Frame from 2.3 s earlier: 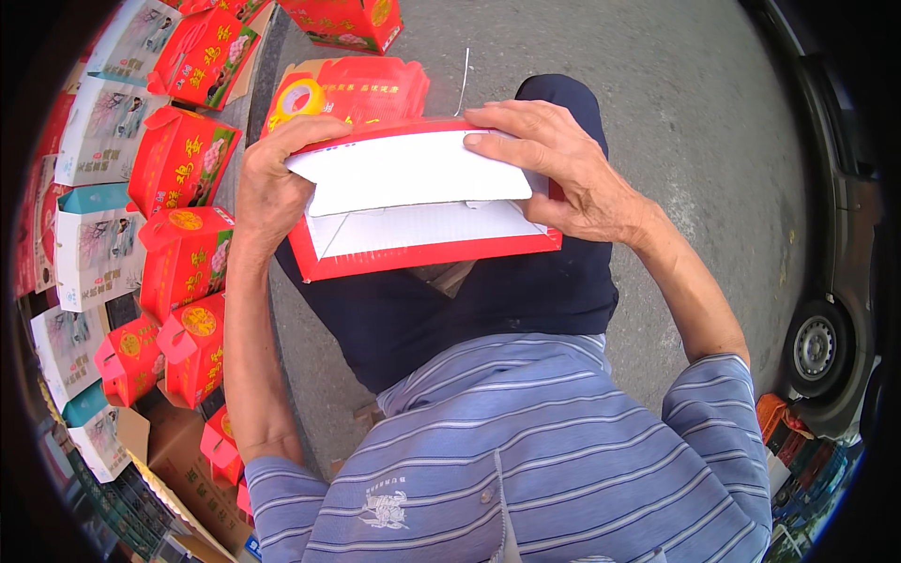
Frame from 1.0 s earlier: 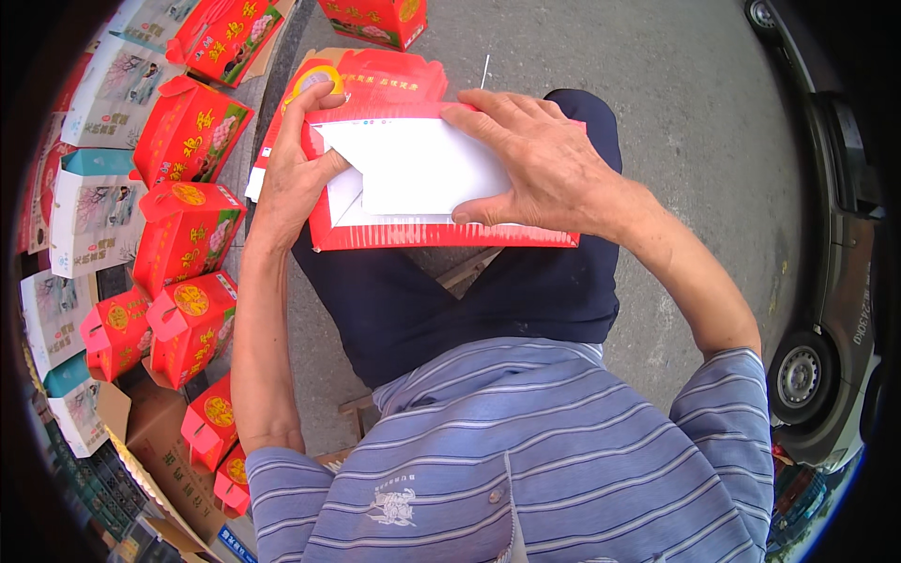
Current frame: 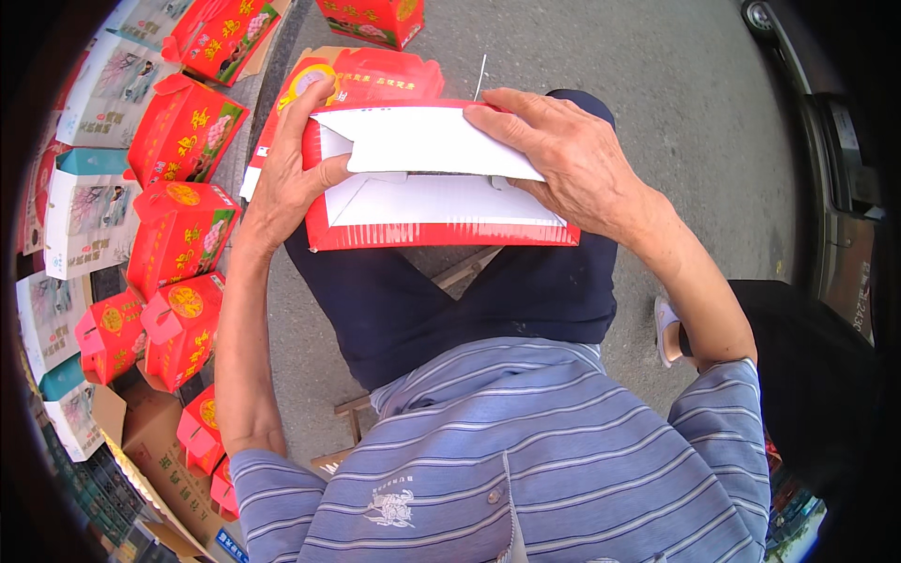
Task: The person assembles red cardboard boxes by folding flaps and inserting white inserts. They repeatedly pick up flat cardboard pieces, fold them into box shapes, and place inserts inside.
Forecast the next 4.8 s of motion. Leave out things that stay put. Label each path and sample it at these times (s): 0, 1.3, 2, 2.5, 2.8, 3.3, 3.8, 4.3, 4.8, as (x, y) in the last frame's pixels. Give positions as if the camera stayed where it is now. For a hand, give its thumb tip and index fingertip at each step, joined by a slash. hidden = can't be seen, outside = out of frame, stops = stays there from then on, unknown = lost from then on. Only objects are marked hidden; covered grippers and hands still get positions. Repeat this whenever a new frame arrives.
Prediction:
left hand: (363, 159)/(327, 86) (443, 223)/(432, 181) (439, 223)/(432, 176) (436, 226)/(425, 204) (432, 229)/(423, 209) (429, 220)/(425, 166) (433, 217)/(434, 167) (436, 224)/(433, 183) (396, 170)/(405, 153)
right hand: (505, 172)/(475, 113) (460, 167)/(471, 86) (474, 187)/(466, 93) (487, 168)/(477, 80) (486, 160)/(473, 80) (480, 156)/(476, 81) (468, 177)/(472, 84) (464, 195)/(467, 89) (472, 184)/(473, 93)

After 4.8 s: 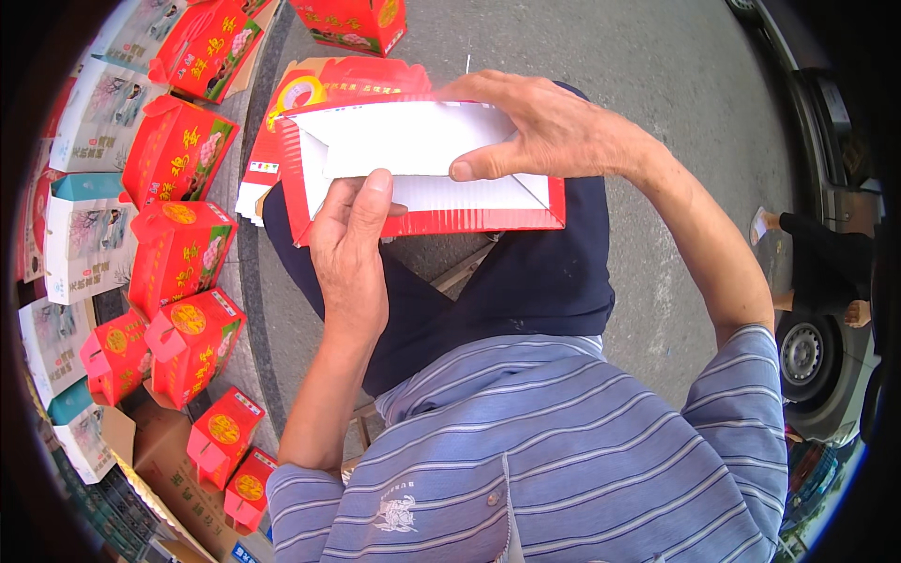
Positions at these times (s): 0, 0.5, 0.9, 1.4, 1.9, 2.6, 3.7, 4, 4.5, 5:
red cardboard egg box: (420, 166) (419, 154) (419, 152) (412, 161) (389, 135) (393, 115) (384, 108) (381, 110) stops
left hand: (380, 176)/(389, 159) (373, 145)/(389, 132) (376, 197)/(393, 186) (415, 203)/(411, 202) (376, 178)/(328, 160) (379, 141)/(322, 126) (379, 116)/(324, 77) (378, 117)/(320, 76) (391, 121)/(311, 87) (391, 122)/(314, 86)
right hand: (456, 184)/(453, 93) (454, 187)/(445, 86) (453, 176)/(444, 81) (468, 203)/(458, 81) (430, 162)/(447, 109) (411, 127)/(451, 88) (397, 127)/(436, 61) (388, 134)/(420, 64) (395, 129)/(434, 68) (452, 100)/(444, 65)

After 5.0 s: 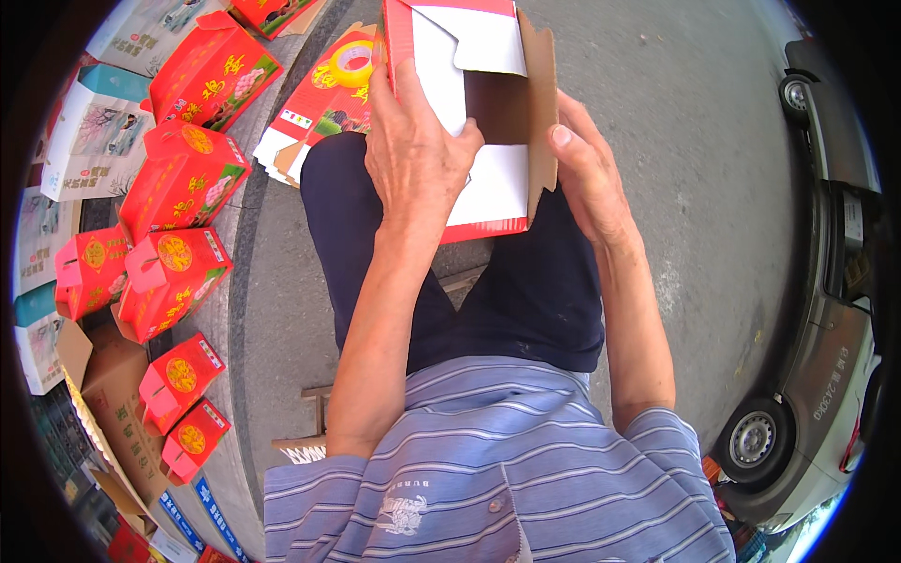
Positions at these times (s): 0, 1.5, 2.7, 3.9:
left hand: (464, 123)/(406, 58) (453, 122)/(388, 61) (454, 124)/(406, 54) (430, 108)/(392, 79)
right hand: (549, 132)/(537, 88) (515, 137)/(527, 86) (505, 135)/(529, 74) (468, 113)/(536, 76)

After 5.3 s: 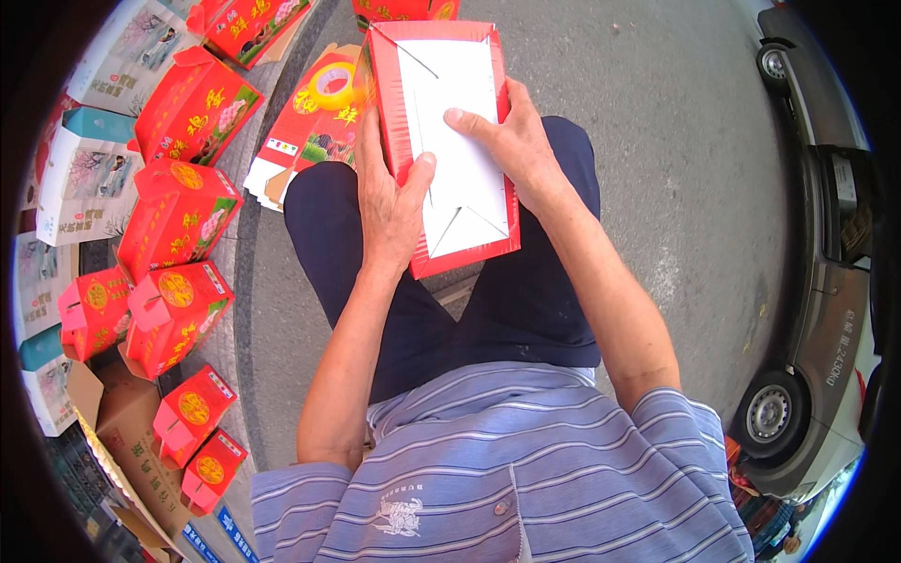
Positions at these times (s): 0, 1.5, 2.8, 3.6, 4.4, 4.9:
red cardboard egg box: (442, 144) (456, 143) (437, 142) (413, 147) (398, 147) (375, 155)
left hand: (430, 155)/(371, 109) (429, 156)/(388, 115) (394, 140)/(368, 115) (335, 110)/(334, 101) (332, 113)/(330, 97) (278, 115)/(298, 108)
right hand: (449, 113)/(492, 85) (451, 124)/(510, 83) (472, 107)/(494, 78) (481, 84)/(465, 91) (475, 64)/(441, 59) (430, 50)/(423, 44)

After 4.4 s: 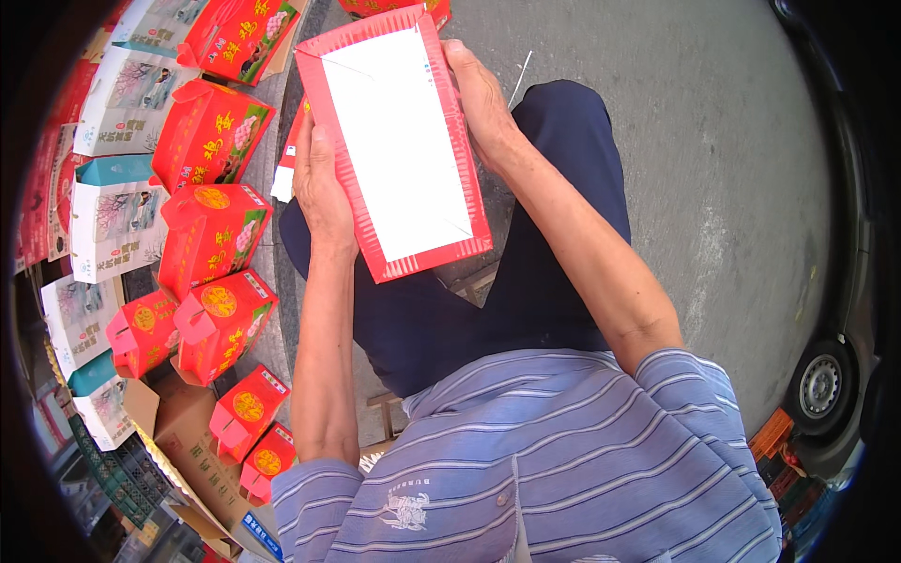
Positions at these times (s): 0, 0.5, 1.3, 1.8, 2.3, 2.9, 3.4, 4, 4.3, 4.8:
red cardboard egg box: (394, 144) (365, 159) (315, 240) (314, 227) (316, 238) (333, 214) (355, 190) (331, 191) (321, 149) (307, 154)
left hand: (318, 126)/(321, 108) (261, 144)/(286, 129) (296, 241)/(225, 239) (207, 340)/(200, 300) (194, 274)/(200, 221) (170, 246)/(182, 181) (174, 211)/(190, 188) (202, 243)/(207, 239) (217, 215)/(221, 215) (211, 207)/(214, 202)
right hand: (452, 46)/(423, 46) (387, 47)/(392, 39) (334, 182)/(315, 139) (267, 344)/(227, 303) (207, 148)/(228, 110) (265, 74)/(271, 63) (277, 82)/(284, 64) (437, 160)/(445, 116) (393, 98)/(418, 65) (384, 80)/(394, 70)

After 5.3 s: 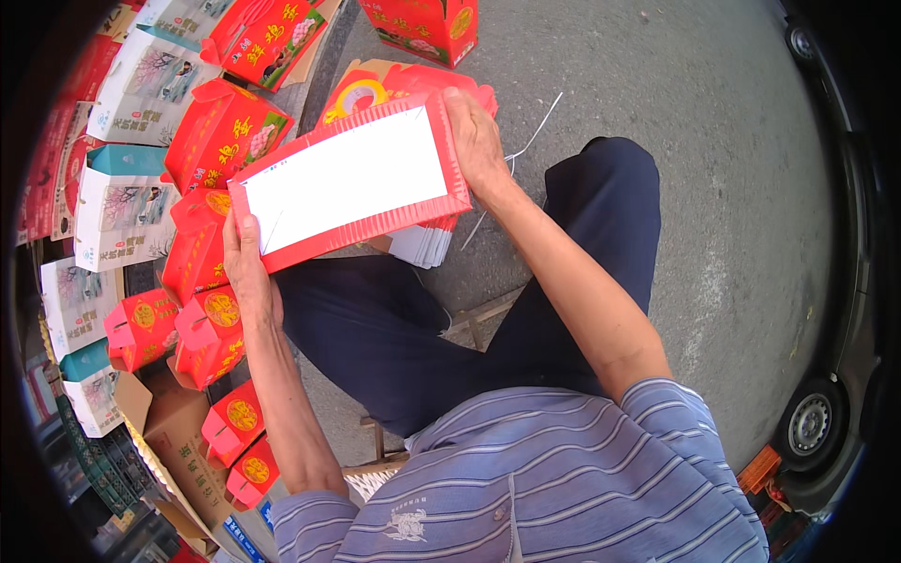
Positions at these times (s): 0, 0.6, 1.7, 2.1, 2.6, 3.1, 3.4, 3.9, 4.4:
red cardboard egg box: (349, 177) (355, 188) (310, 232) (322, 228) (359, 217) (589, 47) (592, 42) (589, 44) outside
left hand: (244, 213)/(239, 201) (255, 221)/(246, 209) (269, 264)/(278, 241) (235, 329)/(261, 278) (258, 304)/(276, 328) (260, 255)/(253, 237) (269, 254)/(262, 238) (275, 247)/(275, 235) (273, 252)/(274, 243)
right hand: (453, 89)/(438, 101) (448, 93)/(441, 104) (377, 237)/(383, 199) (443, 105)/(458, 57) (569, 103)/(545, 75) (630, 46)/(623, 27) (602, 55)/(596, 35) (606, 36)/(600, 23) outside

